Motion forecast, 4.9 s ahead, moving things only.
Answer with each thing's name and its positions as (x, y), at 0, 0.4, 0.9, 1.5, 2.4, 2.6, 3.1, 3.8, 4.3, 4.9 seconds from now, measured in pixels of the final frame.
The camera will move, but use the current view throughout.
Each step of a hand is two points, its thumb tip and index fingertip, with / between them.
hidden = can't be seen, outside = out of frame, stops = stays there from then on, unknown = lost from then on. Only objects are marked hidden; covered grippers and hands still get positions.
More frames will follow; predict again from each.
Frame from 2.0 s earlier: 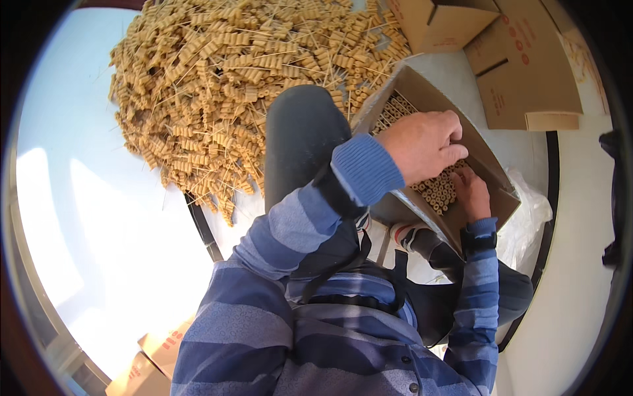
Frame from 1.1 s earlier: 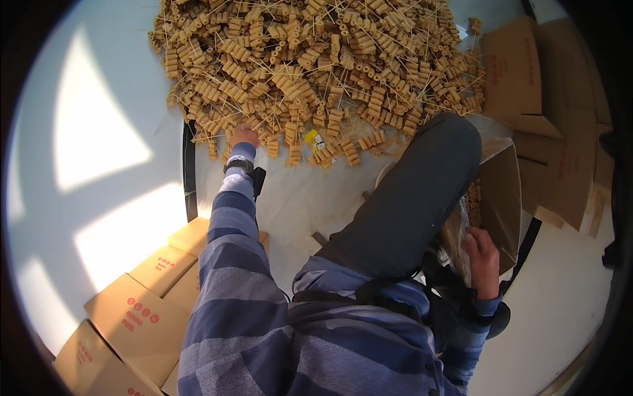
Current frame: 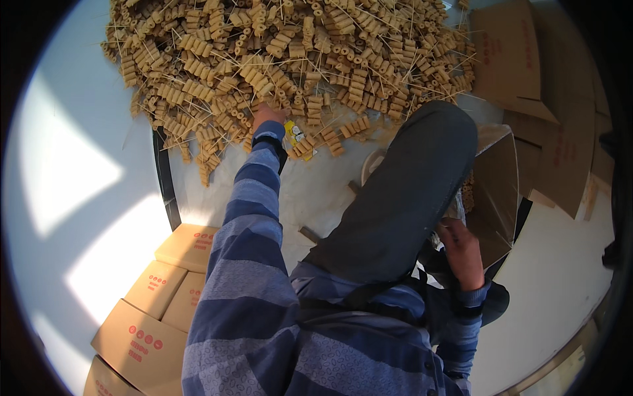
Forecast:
bunch of tofu roll skewers: (259, 81) (258, 84) (250, 83) (457, 168) (475, 158) (484, 162) (508, 176) (495, 172) (490, 170) (487, 181)
left hand: (285, 111)/(265, 108) (282, 112)/(268, 115) (258, 113)/(262, 122) (410, 256)/(427, 226) (431, 218)/(434, 197) (437, 233)/(443, 200) (399, 218)/(398, 191) (321, 143)/(321, 140) (279, 83)/(285, 76) (304, 121)/(296, 137)
right hand: (444, 230)/(444, 223) (445, 233)/(446, 225) (446, 224)/(438, 216) (444, 224)/(405, 206) (453, 215)/(436, 202) (454, 218)/(445, 200) (470, 204)/(455, 194) (464, 202)/(447, 197) (459, 203)/(443, 197) (454, 219)/(438, 222)

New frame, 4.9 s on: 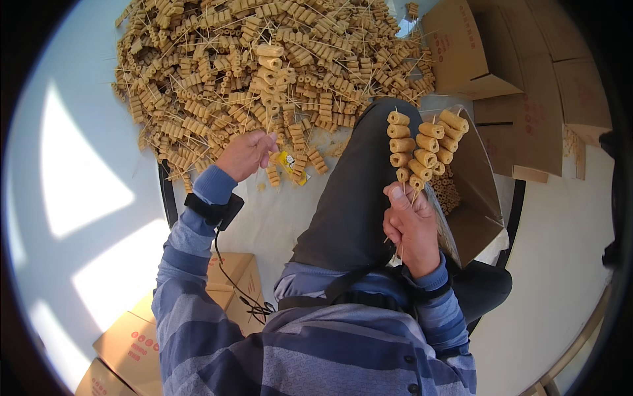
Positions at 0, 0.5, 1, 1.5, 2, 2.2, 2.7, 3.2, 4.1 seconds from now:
bunch of tofu roll skewers: (423, 147) (434, 175) (491, 214) (469, 221) (468, 227) (462, 224) (454, 221) (441, 219) (446, 215)
left hand: (272, 137)/(270, 152) (410, 239)/(412, 249) (422, 262)/(414, 253) (442, 183)/(449, 169) (452, 204)/(465, 184) (442, 197)/(462, 184) (436, 186)/(456, 186) (430, 181)/(450, 182) (436, 201)/(454, 178)
right hand: (399, 187)/(388, 195) (427, 224)/(395, 220) (464, 241)/(447, 247) (446, 251)/(421, 257) (446, 254)/(423, 262) (437, 253)/(415, 257) (438, 253)/(410, 257) (438, 252)/(411, 250) (458, 243)/(438, 240)

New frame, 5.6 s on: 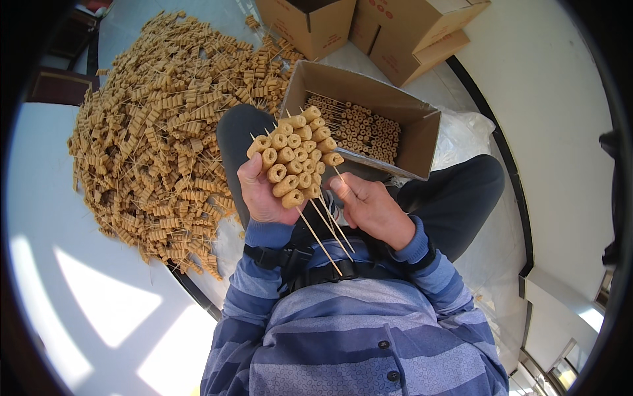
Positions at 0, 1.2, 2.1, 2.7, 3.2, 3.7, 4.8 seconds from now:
bunch of tofu roll skewers: (294, 155) (313, 132) (325, 134) (323, 138) hidden hidden hidden
left hand: (250, 153)/(288, 126) (286, 132)/(316, 110) (169, 169)/(177, 161) (235, 189)/(221, 183) (269, 231)/(262, 229) (267, 218)/(240, 226) (255, 209)/(250, 217)
right hand: (335, 180)/(332, 193) (306, 162)/(331, 110) (331, 149)/(337, 119) (319, 150)/(320, 122) (330, 139)/(328, 121) (353, 125)/(348, 110) (348, 126)/(342, 111)

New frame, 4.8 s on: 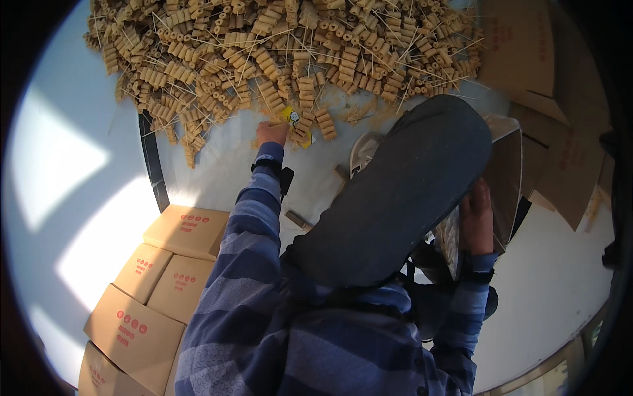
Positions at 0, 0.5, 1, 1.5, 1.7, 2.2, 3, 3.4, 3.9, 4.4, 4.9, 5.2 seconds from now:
bunch of tofu roll skewers: hidden hidden hidden hidden hidden hidden (186, 132) (200, 132) (200, 137) (200, 137) (207, 134) (210, 133)
left hand: (288, 124)/(273, 125) (319, 154)/(314, 127) (331, 122)/(320, 102) (322, 97)/(289, 89) (316, 100)/(296, 91) (230, 105)/(208, 115) (207, 132)/(187, 126) (228, 135)/(225, 132) (256, 149)/(256, 142) (233, 149)/(227, 138) (230, 131)/(238, 141) (236, 135)/(244, 138)
right hand: (466, 194)/(474, 176) (465, 197)/(465, 174) (389, 195)/(382, 171) (386, 187)/(378, 165) (388, 187)/(380, 166) (381, 182)/(370, 160) (375, 177)/(364, 157) (373, 175)/(362, 154) (375, 173)/(365, 154) (373, 170)/(363, 152) (372, 174)/(361, 153) (370, 175)/(358, 154)

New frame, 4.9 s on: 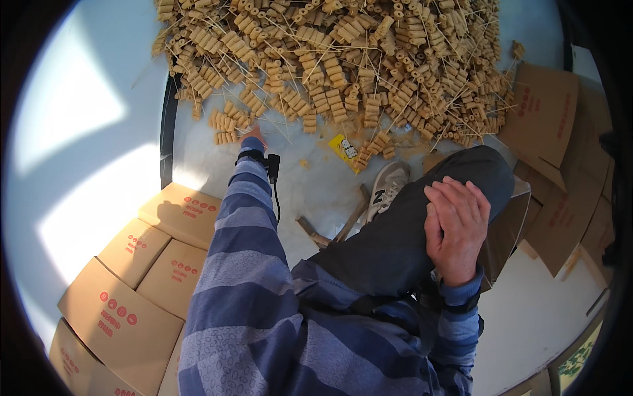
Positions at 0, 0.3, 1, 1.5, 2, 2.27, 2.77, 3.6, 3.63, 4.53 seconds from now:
bunch of tofu roll skewers: (233, 119) (238, 119) (234, 119) (277, 117) (426, 145) (524, 318) (511, 354) (508, 344) (508, 357) (498, 345)
left hand: (255, 123)/(260, 135) (261, 128)/(268, 134) (261, 124)/(262, 132) (299, 137)/(304, 145) (378, 193)/(389, 190) (431, 304)/(432, 302) (430, 326)/(416, 328) (438, 322)/(448, 284) (447, 317)/(453, 275) (510, 296)/(515, 266)

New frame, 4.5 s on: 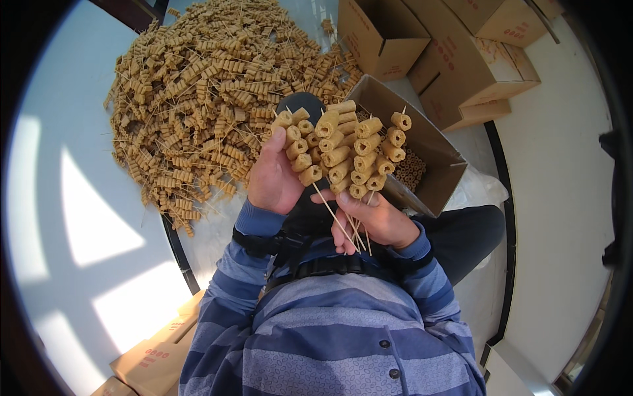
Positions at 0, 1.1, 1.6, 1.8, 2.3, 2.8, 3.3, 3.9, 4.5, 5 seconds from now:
bunch of tofu roll skewers: (341, 148) (332, 161) (293, 163) (283, 149) (303, 158) (317, 159) (321, 156) (321, 157) (283, 143) (321, 134)
single tofu roll skewer: (394, 144) hidden (390, 151) (412, 142) (397, 141) (388, 136) (361, 148) (360, 150) (427, 134) (457, 147)
left hand: (277, 125)/(303, 114) (283, 152)/(307, 130) (264, 147)/(293, 126) (256, 135)/(287, 111) (274, 139)/(314, 119) (283, 145)/(313, 124) (278, 148)/(313, 131) (276, 140)/(317, 125) (243, 127)/(282, 110) (285, 110)/(325, 104)
right hand: (344, 189)/(319, 201) (342, 195)/(339, 217) (353, 188)/(340, 191) (370, 176)/(363, 176) (373, 179)/(362, 184) (367, 176)/(356, 183) (357, 183)/(343, 192) (353, 189)/(337, 205) (409, 162)/(388, 162) (444, 171)/(428, 174)

